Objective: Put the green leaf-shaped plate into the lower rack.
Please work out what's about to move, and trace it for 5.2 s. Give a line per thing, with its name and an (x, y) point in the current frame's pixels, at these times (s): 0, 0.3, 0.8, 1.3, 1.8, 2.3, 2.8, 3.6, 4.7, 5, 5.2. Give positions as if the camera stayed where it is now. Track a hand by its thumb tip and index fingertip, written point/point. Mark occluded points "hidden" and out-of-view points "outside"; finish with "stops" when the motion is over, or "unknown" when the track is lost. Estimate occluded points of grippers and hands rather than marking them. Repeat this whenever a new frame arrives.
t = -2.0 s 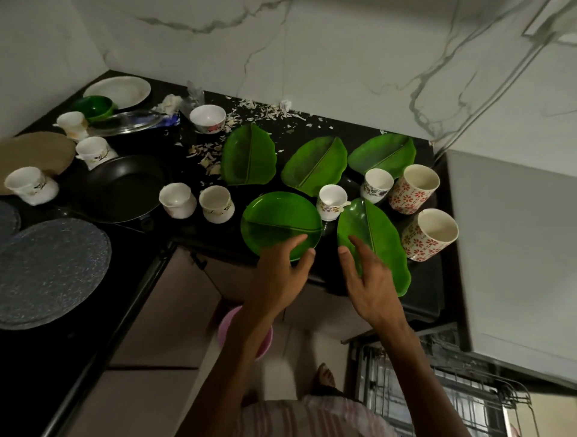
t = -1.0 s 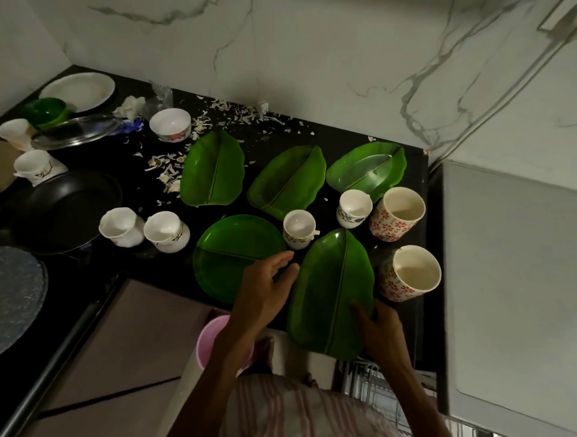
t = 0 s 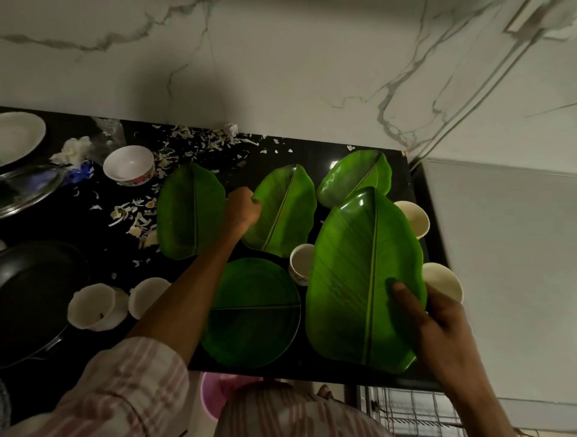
green leaf-shaped plate: (365, 281) (344, 246) (310, 210) (286, 222) (281, 231) (270, 234) (264, 232) (229, 308) hidden hidden hidden
green leaf-shaped plate: (280, 210) (265, 182) (246, 189) hidden hidden hidden hidden hidden hidden hidden hidden
green leaf-shaped plate: (355, 176) (355, 176) (355, 176) (355, 176) (357, 181) (351, 180) (331, 141) (266, 222) (184, 260) (186, 258) (191, 254)
green leaf-shaped plate: (191, 210) (191, 210) (191, 210) (191, 210) (191, 210) (191, 210) (191, 210) (191, 210) (196, 186) (211, 187) (226, 182)
left hand: (254, 200)/(254, 203) (239, 165)/(235, 164) (242, 199)/(246, 197) (244, 211)/(247, 198) (238, 221)/(235, 207) (227, 232)/(221, 211) (214, 232)/(205, 213) (198, 238)/(195, 219) (139, 281)/(124, 263) (139, 276)/(125, 257) (146, 270)/(130, 251)
right hand: (393, 285)/(384, 305) (377, 250)/(365, 269) (344, 207)/(337, 227) (318, 227)/(321, 202) (386, 180)/(393, 187) (375, 197)/(381, 198) (359, 138)/(360, 149) (279, 191)/(283, 189) (218, 212)/(225, 209) (230, 194)/(235, 193) (247, 179)/(252, 179)

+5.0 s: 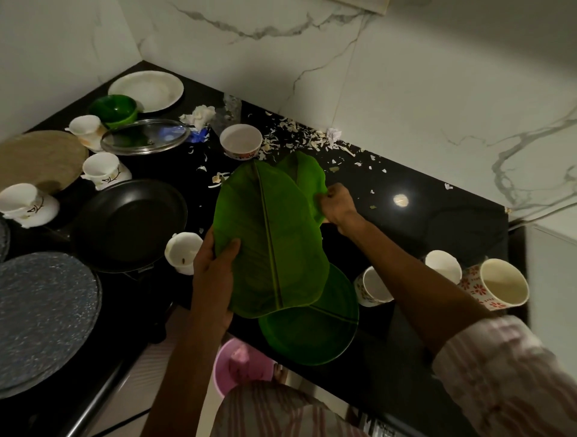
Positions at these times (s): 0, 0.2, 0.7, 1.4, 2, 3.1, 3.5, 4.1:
green leaf-shaped plate: (270, 239) (277, 237) (290, 238) (268, 258) hidden hidden hidden hidden
green leaf-shaped plate: (305, 182) (322, 183) (373, 156) (327, 231) (306, 245) (265, 247) (242, 238) (242, 248)
left hand: (237, 241)/(228, 220) (244, 238)/(235, 216) (256, 236)/(245, 213) (263, 233)/(261, 215) (268, 236)/(267, 218) (233, 249)/(223, 230) (210, 241)/(197, 225) (209, 248)/(187, 231)
right hand: (320, 195)/(324, 195) (343, 186)/(348, 187) (416, 153)/(418, 160) (370, 215)/(370, 222) (343, 247)/(353, 227) (294, 177)/(299, 171) (193, 131)/(191, 134) (163, 139)/(166, 142)

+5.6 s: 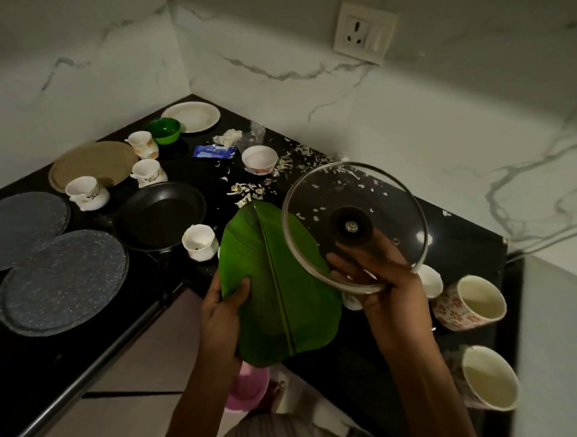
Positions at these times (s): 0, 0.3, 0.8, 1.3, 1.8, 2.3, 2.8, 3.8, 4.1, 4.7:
green leaf-shaped plate: (275, 284) (292, 330) (263, 397) outside outside outside outside outside outside outside
glass lid with steel rim and black knob: (354, 227) (406, 308) outside outside outside hidden hidden outside outside outside
left hand: (252, 286)/(241, 260) (262, 330)/(250, 299) (225, 397)/(227, 362) outside outside outside outside outside outside outside
right hand: (360, 265)/(355, 231) (409, 348)/(400, 298) outside outside outside unknown

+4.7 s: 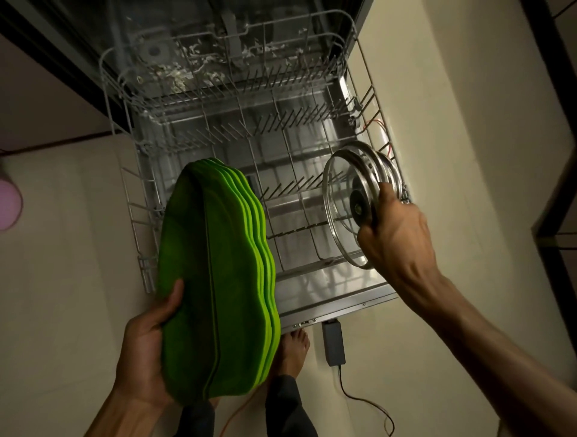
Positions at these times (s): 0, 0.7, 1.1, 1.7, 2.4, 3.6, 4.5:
green leaf-shaped plate: (266, 268) (268, 267) (265, 262) (260, 258) (261, 229) (229, 246) (208, 292)
green leaf-shaped plate: (272, 267) (274, 265) (270, 260) (263, 255) (265, 227) (232, 245) (319, 214)
green leaf-shaped plate: (260, 270) (263, 269) (260, 264) (255, 260) (255, 231) (221, 255) (198, 306)
green leaf-shaped plate: (213, 282) (214, 283) (211, 276) (206, 270) (215, 269) (200, 285) (174, 314)
glass lid with steel rim and black knob: (355, 207) (340, 201) (339, 196) (321, 196) (299, 203) stops
left hand: (192, 286)/(227, 262) (190, 297)/(213, 269) (182, 303)/(212, 264) (176, 296)/(210, 265) (190, 284)/(214, 259) (181, 290)/(195, 283) (155, 347)/(188, 307)
right hand: (366, 213)/(369, 199) (341, 190)/(347, 183) (338, 182)/(344, 173) (326, 186)/(332, 179) (249, 265)/(232, 248) (213, 294)/(226, 287) (343, 229)/(357, 243)

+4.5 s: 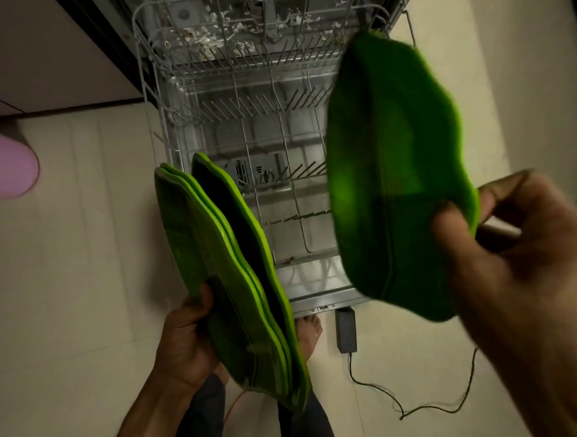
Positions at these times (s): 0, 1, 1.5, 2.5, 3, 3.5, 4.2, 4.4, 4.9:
green leaf-shaped plate: (254, 261) (262, 269) (264, 268) (268, 233) (280, 257) (377, 164) (342, 174) (334, 178) (319, 189)
green leaf-shaped plate: (399, 178) (355, 170) (336, 188) (324, 186) stops
green leaf-shaped plate: (243, 275) (250, 281) (251, 277) (260, 246) (260, 255) (270, 270) stops
green leaf-shaped plate: (219, 281) (225, 289) (229, 287) (239, 270) (235, 278) (237, 289) stops
left hand: (206, 312)/(228, 277) (213, 325)/(232, 286) (209, 300)/(237, 276) (224, 296)/(247, 262) (219, 276)/(245, 267) (215, 291)/(243, 276) (214, 319)/(237, 282) (214, 317)/(237, 282) (213, 313)/(237, 278)
right hand: (439, 193)/(456, 208) (366, 176)/(373, 168) (351, 188)/(358, 181) (279, 261)/(279, 243) (284, 289)/(301, 274) (398, 154)/(411, 146) (352, 154)/(364, 139) (350, 163)/(357, 153) (339, 178)/(350, 173)

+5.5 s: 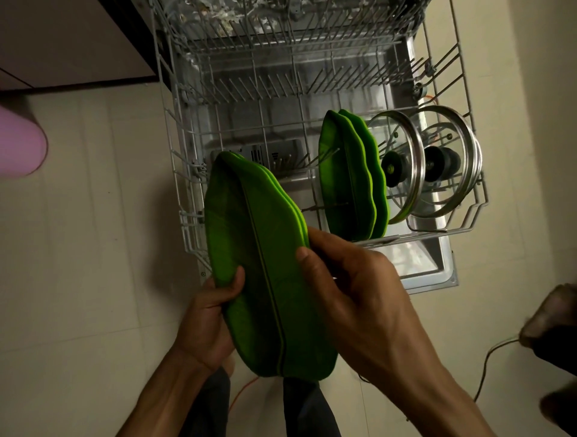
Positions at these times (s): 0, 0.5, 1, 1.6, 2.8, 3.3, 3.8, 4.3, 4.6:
green leaf-shaped plate: (296, 225) (295, 225) (358, 218) (363, 152) (329, 179) (310, 174) (310, 174) (310, 174) hidden
green leaf-shaped plate: (266, 267) (264, 265) (261, 283) (262, 296) (266, 291) (290, 267) (375, 141) (340, 160) (326, 163)
left hand: (253, 280)/(268, 255) (234, 251)/(244, 236) (206, 265)/(250, 245) (226, 265)/(272, 250) (236, 263)/(268, 251) (248, 240)/(272, 237) (393, 264)/(371, 218) (374, 240)/(361, 226) (355, 227)/(350, 222)
right hand: (299, 251)/(277, 238) (291, 260)/(303, 245) (383, 215)/(402, 210) (380, 149)/(395, 137) (348, 169)/(361, 167) (314, 250)/(291, 236) (406, 139)/(404, 118) (355, 160)/(362, 157) (346, 159)/(352, 158)

